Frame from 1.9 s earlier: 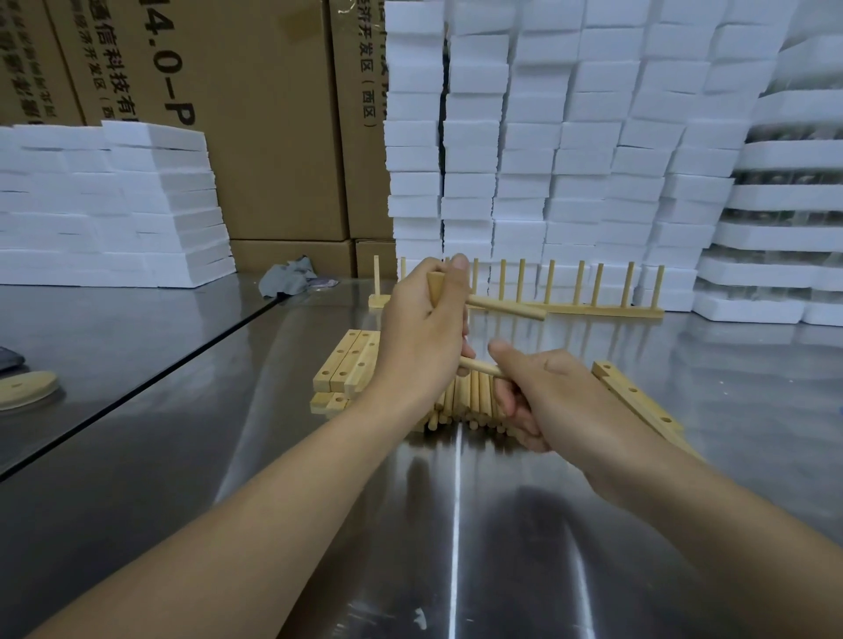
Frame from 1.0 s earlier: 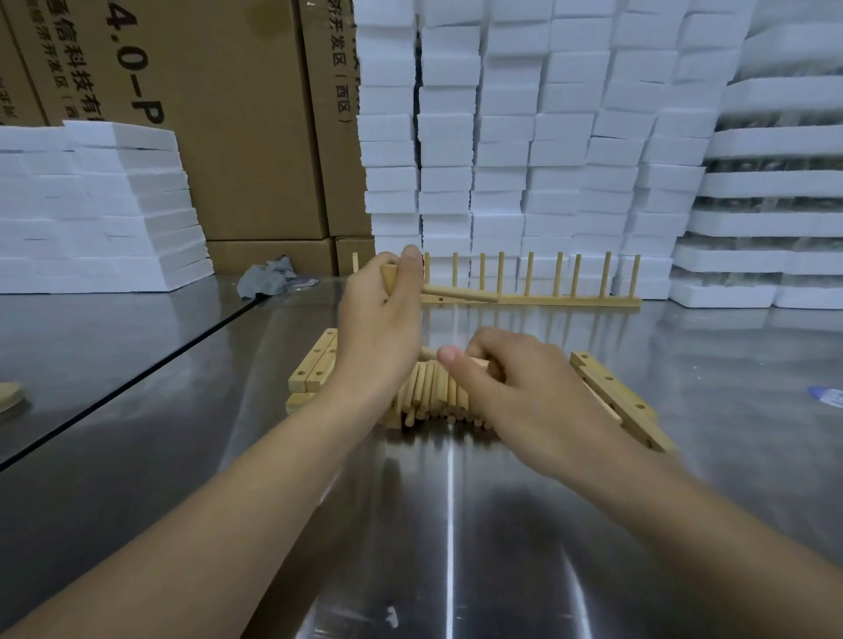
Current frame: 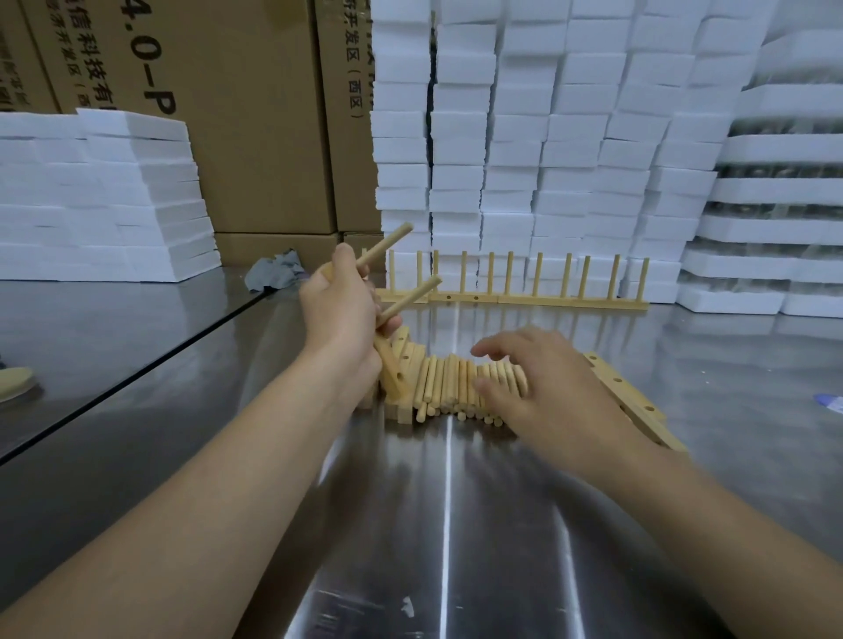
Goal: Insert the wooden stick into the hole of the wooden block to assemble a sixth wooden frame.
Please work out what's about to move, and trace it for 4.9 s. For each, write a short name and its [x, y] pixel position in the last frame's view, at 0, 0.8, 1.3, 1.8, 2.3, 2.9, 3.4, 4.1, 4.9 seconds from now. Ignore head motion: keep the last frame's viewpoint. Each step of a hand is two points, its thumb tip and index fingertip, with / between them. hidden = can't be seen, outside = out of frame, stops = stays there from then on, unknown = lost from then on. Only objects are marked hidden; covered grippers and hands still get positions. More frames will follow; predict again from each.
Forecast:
wooden block with holes and a fitted peg: [374, 340] [376, 342] [383, 344] [379, 340] [376, 341] [379, 332] [384, 332] [411, 279] [423, 287]
round wooden stick: [410, 299] [403, 300] [404, 298] [395, 295] [393, 295] [426, 317] [433, 321] [488, 339] [496, 355]
round wooden stick: hidden [486, 371] [444, 341] [444, 355] [446, 360] [444, 373] [450, 377] [472, 390] [480, 386]
left hand: [342, 250]/[367, 269] [344, 264]/[368, 276] [346, 268]/[370, 281] [353, 272]/[370, 284] [343, 266]/[365, 277] [356, 245]/[380, 277] [364, 237]/[380, 282] [438, 210]/[442, 272] [441, 222]/[441, 283]
right hand: [476, 376]/[468, 351] [476, 354]/[478, 353] [495, 323]/[476, 319] [471, 352]/[463, 339] [473, 360]/[466, 346] [457, 363]/[459, 376] [461, 363]/[474, 394] [455, 359]/[464, 420] [446, 385]/[452, 424]

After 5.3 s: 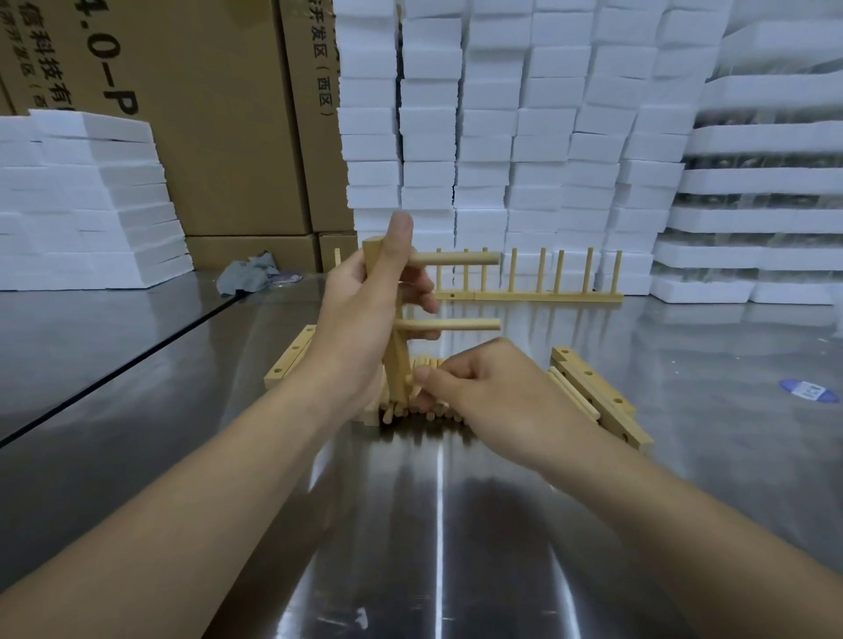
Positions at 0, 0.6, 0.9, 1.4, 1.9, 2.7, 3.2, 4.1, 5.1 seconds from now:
wooden block with holes and a fitted peg: [393, 329] [383, 325] [389, 323] [383, 322] [338, 328] [338, 330] [332, 331] [391, 316] [431, 273]
round wooden stick: [449, 324] [445, 323] [453, 328] [445, 320] [369, 284] [371, 287] [359, 282] [395, 256] [416, 244]
round wooden stick: [448, 382] [425, 386] [432, 387] [435, 382] [399, 326] [399, 328] [388, 315] [440, 285] [459, 220]
round wooden stick: hidden hidden hidden hidden hidden [463, 379] [430, 335] [452, 379] [514, 334]
left hand: [410, 218]/[421, 273] [411, 230]/[415, 298] [420, 232]/[423, 307] [409, 233]/[412, 300] [314, 246]/[337, 292] [321, 252]/[342, 294] [309, 256]/[335, 292] [336, 263]/[374, 289] [417, 287]/[417, 276]
right hand: [419, 361]/[429, 411] [402, 373]/[423, 426] [399, 371]/[413, 424] [399, 351]/[408, 400] [460, 407]/[461, 362] [450, 381]/[439, 370] [477, 300]/[455, 296] [406, 378]/[418, 377] [500, 318]/[496, 342]

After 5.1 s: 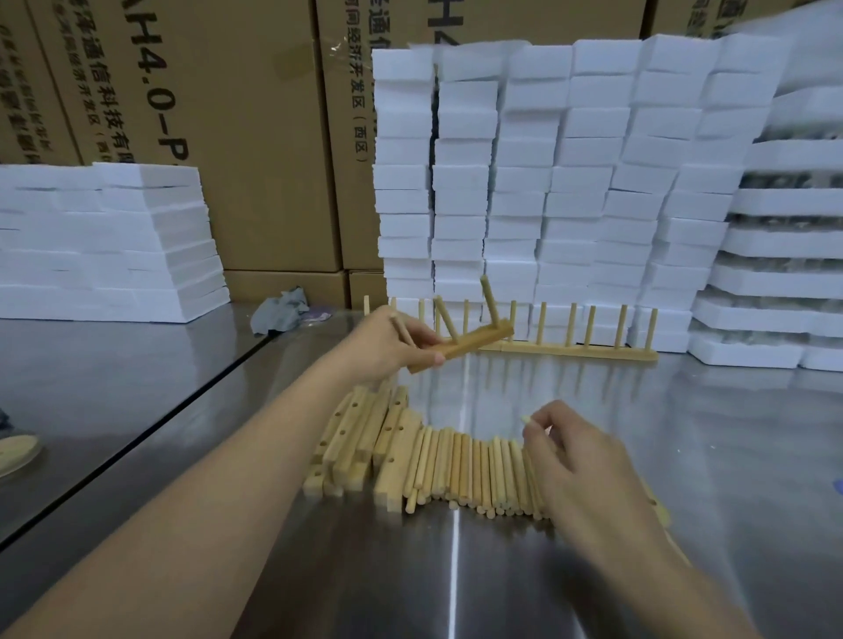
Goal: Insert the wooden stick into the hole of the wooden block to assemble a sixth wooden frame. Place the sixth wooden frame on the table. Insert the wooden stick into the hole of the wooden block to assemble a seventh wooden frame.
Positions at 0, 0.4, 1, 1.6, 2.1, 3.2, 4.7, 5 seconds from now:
wooden block with holes and a fitted peg: [460, 345] [471, 362] [475, 354] [463, 349] stops
round wooden stick: [445, 318] [472, 339] [474, 331] [461, 330] stops
round wooden stick: [490, 302] [503, 338] [504, 332] [489, 328] stops
round wooden stick: [543, 435] [523, 454] [513, 455] [514, 461] [515, 466] [540, 428] [522, 403] [512, 397]
wooden block with holes: [390, 424] [390, 424] [390, 424] [390, 424] [390, 424] [440, 362] [480, 394] [450, 388]
left hand: [444, 359]/[445, 346] [456, 368]/[453, 356] [461, 335]/[460, 338] [457, 355]/[453, 363] [389, 350]/[388, 343] [440, 374]/[444, 351] [491, 383]/[512, 355] [463, 357]/[486, 365]
right hand: [528, 417]/[524, 441] [493, 431]/[499, 429] [491, 437]/[491, 424] [486, 443]/[491, 430] [494, 452]/[497, 453] [523, 416]/[517, 412] [522, 387]/[502, 418] [520, 401]/[525, 419]

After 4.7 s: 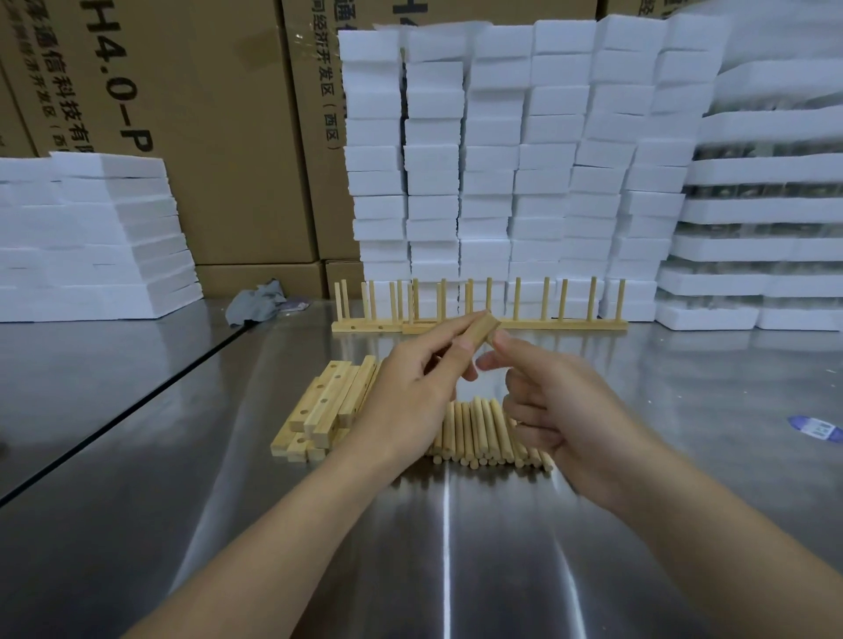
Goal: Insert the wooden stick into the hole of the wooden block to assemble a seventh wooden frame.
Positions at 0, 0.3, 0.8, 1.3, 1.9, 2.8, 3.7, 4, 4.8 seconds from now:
round wooden stick: [498, 348] [489, 340] [464, 366] [454, 364] [371, 297] [346, 302] [384, 309] [384, 307] [433, 315]
wooden block with holes: [458, 349] [430, 349] [411, 358] [392, 358] [346, 386] [363, 393] [392, 401] [388, 399] [383, 402]
darker round wooden stick: hidden hidden hidden hidden [481, 427] [450, 380] [434, 372] [432, 369] [433, 378]
left hand: [468, 330]/[487, 305] [440, 307]/[462, 316] [450, 315]/[422, 357] [422, 311]/[401, 348] [343, 294]/[349, 317] [342, 311]/[355, 335] [376, 314]/[393, 338] [375, 312]/[390, 336] [389, 296]/[408, 312]
right hand: [497, 331]/[480, 365] [496, 343]/[501, 361] [481, 353]/[471, 400] [466, 365]/[479, 417] [456, 424]/[455, 404] [493, 361]/[476, 350] [466, 370]/[468, 352] [464, 373]/[465, 363] [464, 372]/[467, 396]

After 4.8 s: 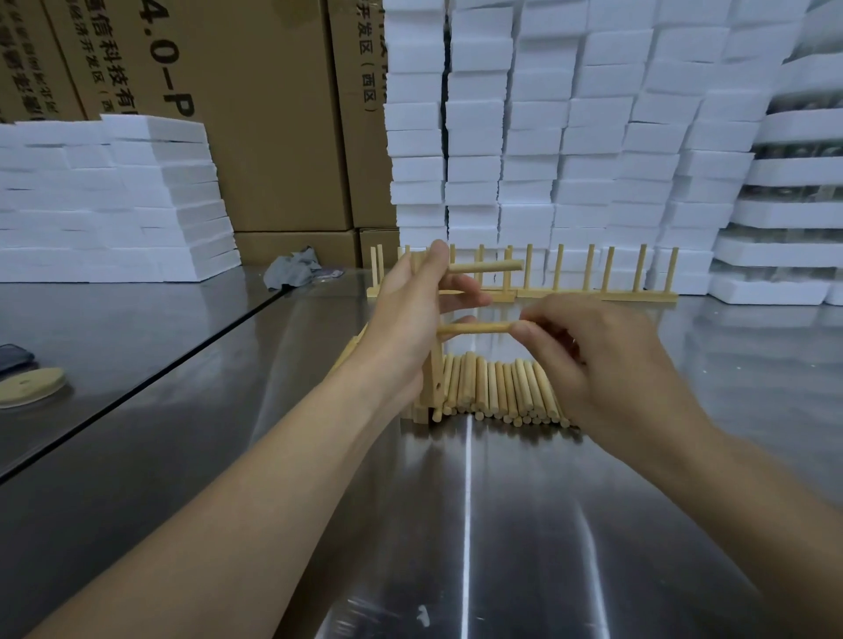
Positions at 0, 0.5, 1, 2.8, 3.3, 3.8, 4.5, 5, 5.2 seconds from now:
round wooden stick: [481, 266] [524, 288] [546, 304] [577, 312] [603, 340] [620, 370] [374, 236] [385, 240] [390, 242]
wooden block with holes: [433, 345] [454, 313] [475, 295] [510, 291] [544, 297] [568, 312] [391, 334] [404, 340] [407, 336]
darker round wooden stick: [482, 327] [490, 338] [506, 347] hidden hidden hidden [409, 274] [421, 278] [424, 279]
round wooden stick: hidden hidden hidden hidden hidden hidden hidden [469, 386] [475, 352]
left hand: [436, 245]/[454, 263] [474, 245]/[475, 280] [503, 248]/[502, 278] [544, 262]/[521, 274] [572, 282]/[555, 289] [595, 307]/[578, 305] [344, 257]/[372, 267] [362, 257]/[383, 269] [373, 259]/[393, 275]
right hand: [516, 321]/[518, 346] [491, 340]/[479, 362] [495, 325]/[500, 383] [487, 396]/[505, 393] unknown

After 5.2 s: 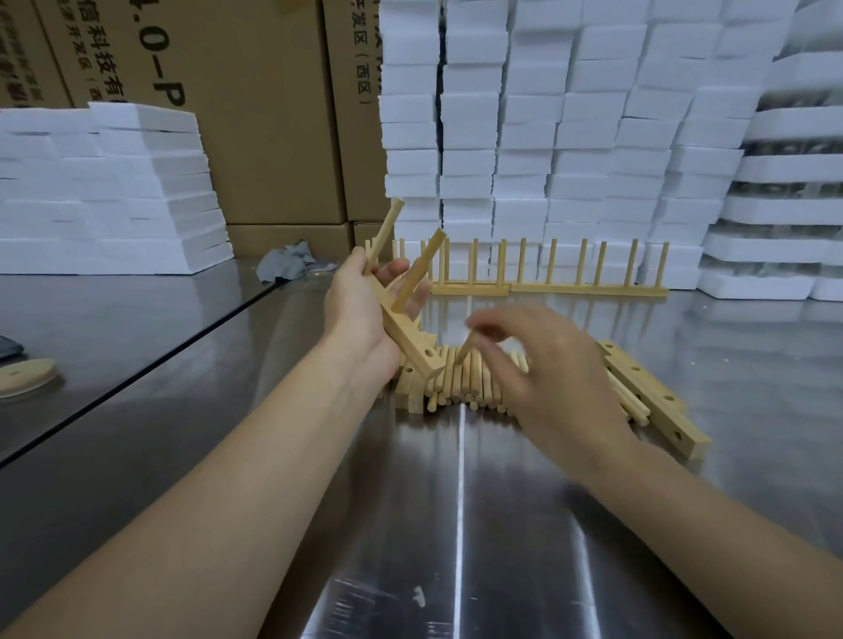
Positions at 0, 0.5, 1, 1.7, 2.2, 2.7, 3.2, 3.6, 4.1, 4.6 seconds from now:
round wooden stick: [385, 233] [399, 236] [412, 239] [465, 246] [457, 240] [481, 269] [483, 246] [482, 265] [492, 266] [487, 273]
wooden block with holes: [402, 327] [414, 330] [417, 332] [427, 335] [425, 333] [429, 340] [434, 334] [413, 337] [412, 330] [411, 330]
darker round wooden stick: [419, 270] [431, 276] [441, 285] [477, 308] [473, 297] [489, 329] [490, 304] [474, 322] [479, 325] [476, 329]
round wooden stick: [469, 343] [497, 317] [488, 365] [483, 375] [480, 366] [468, 398] [489, 371] [459, 387] [446, 388] [452, 394]
left hand: [367, 250]/[388, 266] [382, 250]/[403, 269] [393, 250]/[412, 269] [424, 233]/[436, 260] [413, 229]/[419, 257] [441, 246]/[444, 271] [451, 226]/[445, 261] [454, 250]/[442, 276] [457, 247]/[449, 272] [455, 250]/[452, 272]
right hand: [477, 338]/[466, 320] [545, 286]/[537, 285] [469, 366]/[462, 360] [453, 381]/[464, 383] [457, 365]/[465, 365] [506, 402]/[499, 411] [455, 387]/[501, 393] [451, 388]/[483, 399] [434, 379]/[462, 425] [430, 388]/[457, 430]

